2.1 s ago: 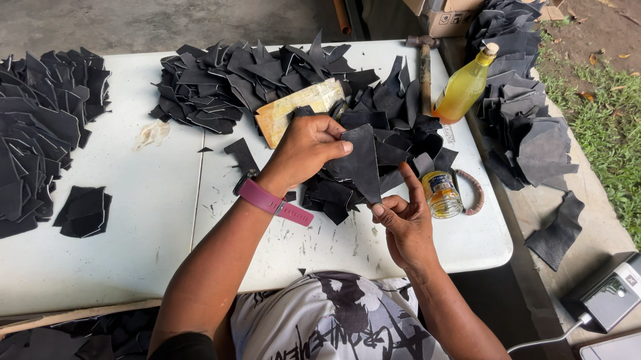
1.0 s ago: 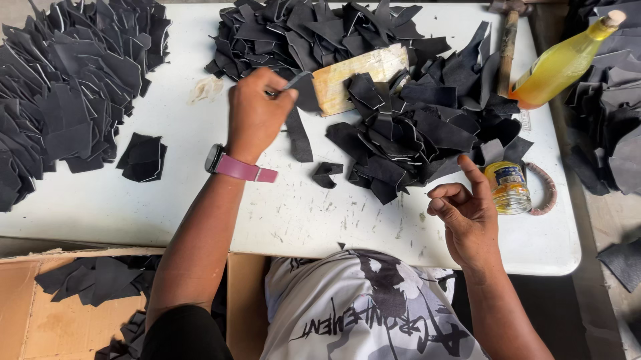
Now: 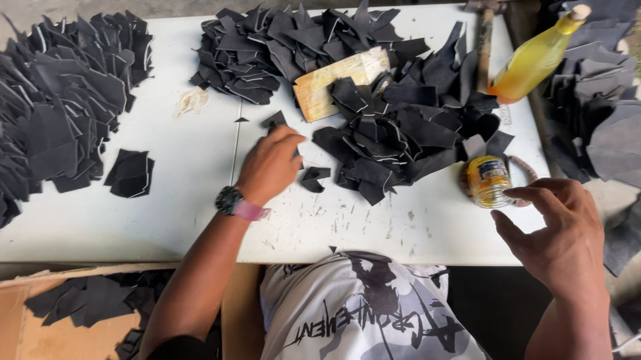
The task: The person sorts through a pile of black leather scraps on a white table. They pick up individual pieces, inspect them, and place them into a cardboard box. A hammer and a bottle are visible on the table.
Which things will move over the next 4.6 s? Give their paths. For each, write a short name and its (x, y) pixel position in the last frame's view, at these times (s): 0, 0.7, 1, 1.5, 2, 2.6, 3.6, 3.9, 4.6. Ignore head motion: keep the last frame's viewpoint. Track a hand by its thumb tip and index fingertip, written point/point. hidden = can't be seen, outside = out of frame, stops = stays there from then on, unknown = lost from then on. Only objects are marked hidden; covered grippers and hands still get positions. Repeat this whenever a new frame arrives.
pointed dark grey leather piece: hidden (326, 151) (356, 157) (412, 172) (436, 173) (436, 176) (430, 169) (428, 162) (418, 161)
left hand: (298, 158)/(303, 141) (327, 154)/(325, 139) (350, 153)/(350, 136) (403, 158)/(424, 112) (420, 166)/(423, 149) (425, 190)/(445, 154) (419, 182)/(437, 145) (419, 177)/(435, 135) (410, 175)/(423, 134)
right hand: (500, 216)/(513, 192) (483, 215)/(484, 195) (487, 219)/(485, 201) (480, 194)/(539, 139) (458, 175)/(505, 129) (489, 208)/(481, 157) (447, 235)/(441, 190) (442, 236)/(433, 199) (438, 204)/(437, 167)

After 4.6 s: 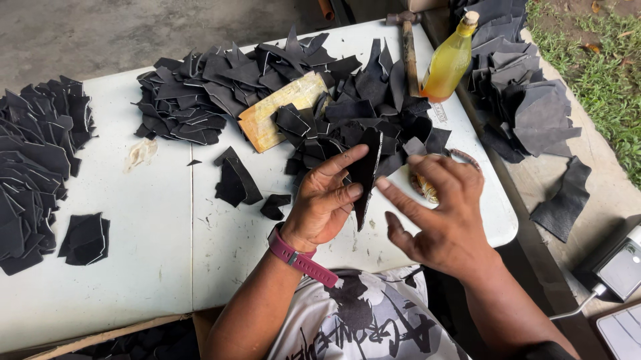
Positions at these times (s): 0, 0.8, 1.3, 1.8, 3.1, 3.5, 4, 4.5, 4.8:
pointed dark grey leather piece: (365, 175) (363, 179) (353, 169) (331, 168) (260, 187) (299, 200) (293, 193) (311, 196) (286, 197)
left hand: (358, 189)/(365, 149) (358, 192)/(365, 151) (350, 185)/(351, 144) (337, 176)/(328, 147) (253, 180)/(258, 164) (291, 196)/(294, 177) (284, 186)/(290, 170) (300, 188)/(307, 170) (278, 187)/(283, 170)
right hand: (389, 213)/(377, 180) (391, 214)/(377, 178) (380, 235)/(361, 209) (348, 207)/(376, 153) (410, 207)/(432, 160) (364, 237)/(372, 186) (363, 240)/(367, 195) (361, 240)/(358, 194) (364, 238)/(363, 192)

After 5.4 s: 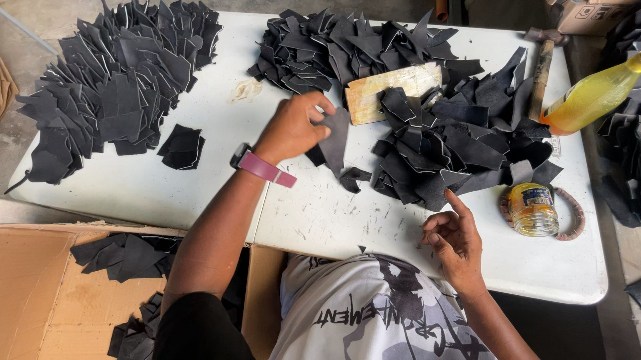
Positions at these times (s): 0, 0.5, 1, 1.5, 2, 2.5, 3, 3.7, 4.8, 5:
pointed dark grey leather piece: (335, 138) (357, 149) (329, 116) (345, 136) stops
angular black leather piece: hidden hidden hidden hidden (439, 174) (437, 178) (458, 180) (483, 203) (472, 193) (471, 190)
left hand: (327, 132)/(330, 113) (346, 143)/(347, 122) (310, 125)/(312, 123) (309, 163)/(322, 142) (437, 204)/(441, 176) (438, 186)/(423, 179) (444, 192)/(465, 156) (461, 225)/(466, 172) (464, 207)/(485, 167) (462, 205)/(483, 163)
right hand: (430, 235)/(446, 193) (434, 234)/(446, 190) (445, 238)/(456, 194) (463, 250)/(471, 214) (527, 249)/(529, 221) (541, 255)/(541, 224) (552, 229)/(593, 188) (525, 188)/(592, 144) (518, 226)/(526, 170) (517, 231)/(519, 185)

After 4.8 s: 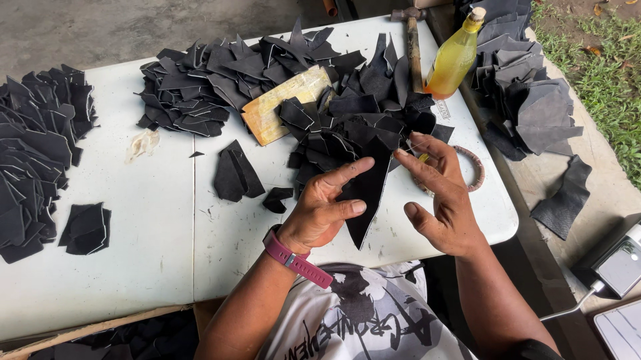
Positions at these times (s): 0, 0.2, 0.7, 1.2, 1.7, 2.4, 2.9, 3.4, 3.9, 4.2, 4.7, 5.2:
angular black leather piece: (366, 190) (364, 188) (360, 187) (354, 179) (342, 175) (358, 177) (357, 171) (357, 171) (359, 187) (361, 194) (354, 188) (353, 182)
left hand: (361, 207)/(370, 162) (359, 206)/(368, 159) (355, 204)/(363, 158) (350, 198)/(354, 149) (340, 200)/(339, 145) (352, 203)/(356, 143) (351, 198)/(355, 142) (352, 199)/(355, 141) (352, 210)/(360, 153) (351, 221)/(365, 163) (345, 214)/(354, 157) (344, 208)/(353, 150)
right hand: (406, 211)/(398, 158) (408, 216)/(394, 175) (398, 229)/(385, 185) (371, 249)/(354, 217) (440, 225)/(432, 198) (429, 243)/(415, 197) (390, 254)/(364, 224) (385, 247)/(362, 222) (390, 216)/(375, 180) (406, 181)/(397, 139) (396, 221)/(373, 201) (384, 224)/(359, 199)

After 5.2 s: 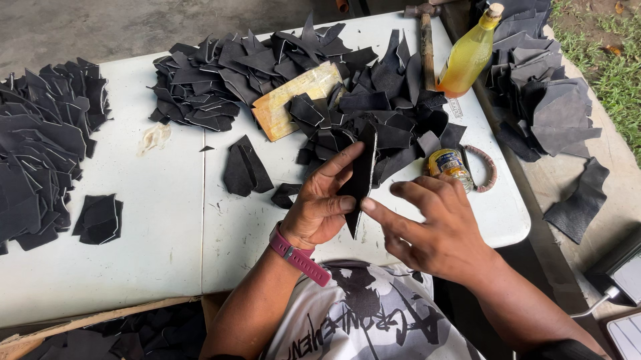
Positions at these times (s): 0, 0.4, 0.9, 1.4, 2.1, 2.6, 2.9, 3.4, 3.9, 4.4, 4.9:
angular black leather piece: (362, 177) (357, 173) (351, 177) (362, 183) (367, 184) (370, 195) (362, 182) (357, 169) (357, 178) (354, 184) (335, 171)
left hand: (353, 203)/(362, 145) (349, 198)/(357, 143) (345, 201)/(349, 145) (357, 202)/(361, 148) (360, 206)/(367, 151) (361, 220)/(373, 164) (355, 206)/(365, 150) (352, 191)/(355, 136) (351, 202)/(357, 145) (359, 210)/(356, 154) (330, 182)/(329, 150)
right hand: (392, 220)/(368, 194) (385, 255)/(362, 239) (459, 217)/(449, 183) (461, 223)/(449, 190) (404, 224)/(383, 184) (411, 185)/(401, 137) (404, 217)/(380, 189) (384, 247)/(356, 219) (394, 205)/(375, 173) (402, 177)/(408, 119) (352, 207)/(373, 150)

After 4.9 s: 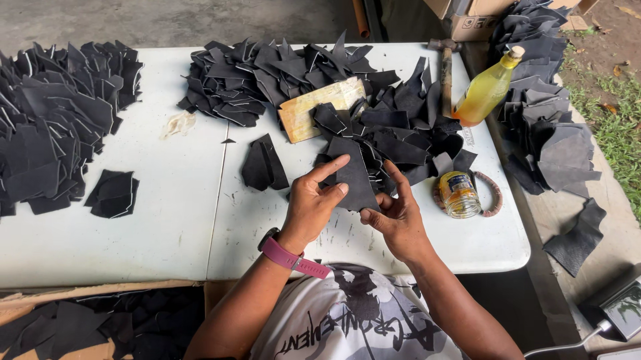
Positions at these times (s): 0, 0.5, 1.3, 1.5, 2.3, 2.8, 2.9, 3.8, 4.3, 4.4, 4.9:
angular black leather piece: (351, 178) (350, 186) (305, 210) (251, 181) (222, 186) (289, 206) (290, 207) (302, 224) (292, 222) stops
small black leather scrap: (298, 193) (298, 193) (298, 193) (298, 193) (298, 193) (298, 193) (298, 193) (298, 193) (305, 160) (309, 159) (331, 162)
left hand: (346, 187)/(348, 157) (346, 197)/(347, 165) (308, 204)/(290, 194) (238, 172)/(226, 169) (211, 177)/(195, 171) (272, 192)/(273, 192) (274, 202)/(275, 201) (278, 232)/(286, 233) (292, 168)/(297, 157) (297, 165)/(300, 158) (325, 172)/(318, 164)
right hand: (362, 215)/(387, 164) (366, 229)/(376, 177) (325, 167)/(304, 157) (316, 197)/(312, 149) (275, 167)/(279, 110) (308, 154)/(276, 150) (299, 168)/(274, 135) (341, 159)/(329, 125) (377, 196)/(376, 162) (371, 199)/(372, 163) (340, 194)/(353, 152)

